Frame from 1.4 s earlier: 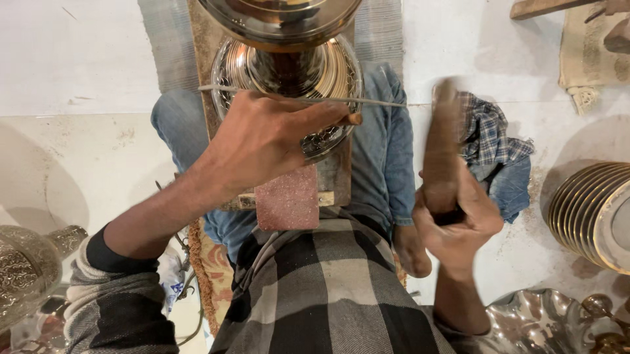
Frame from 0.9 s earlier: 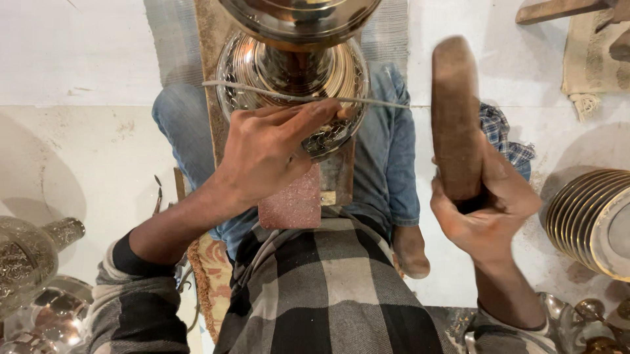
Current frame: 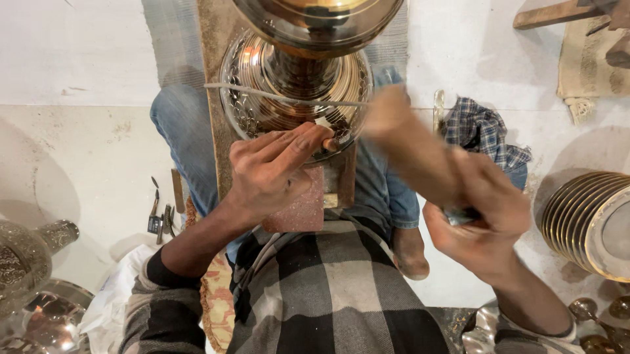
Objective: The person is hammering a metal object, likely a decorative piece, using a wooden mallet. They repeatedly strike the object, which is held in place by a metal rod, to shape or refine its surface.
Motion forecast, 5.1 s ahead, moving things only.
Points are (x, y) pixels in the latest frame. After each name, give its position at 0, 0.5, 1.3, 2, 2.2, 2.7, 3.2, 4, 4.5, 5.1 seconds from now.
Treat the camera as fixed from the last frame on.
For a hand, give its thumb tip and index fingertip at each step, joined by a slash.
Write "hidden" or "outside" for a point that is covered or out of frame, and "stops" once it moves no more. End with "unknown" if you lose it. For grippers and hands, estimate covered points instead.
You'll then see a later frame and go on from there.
wooden mallet stick: (421, 155) (392, 187) (364, 176) (397, 192) (456, 215) (378, 193) (382, 204) (467, 224) (379, 172) (367, 172)
small engraving chisel: (328, 144) (318, 153) (298, 163) (327, 160) (338, 166) (355, 165) (358, 180) (343, 173) (299, 148) hidden
left hand: (297, 151)/(319, 130) (307, 151)/(306, 139) (287, 160)/(293, 145) (318, 157)/(322, 146) (322, 152)/(338, 150) (322, 146)/(353, 149) (330, 154)/(356, 161) (320, 156)/(340, 157) (280, 146)/(297, 131) (301, 157)/(301, 155)
right hand: (433, 199)/(433, 156) (421, 212)/(419, 172) (395, 225)/(411, 186) (412, 228)/(420, 198) (401, 233)/(416, 208) (371, 227)/(400, 195) (377, 223)/(396, 216) (409, 225)/(423, 216) (390, 224)/(406, 183) (416, 181)/(386, 150)

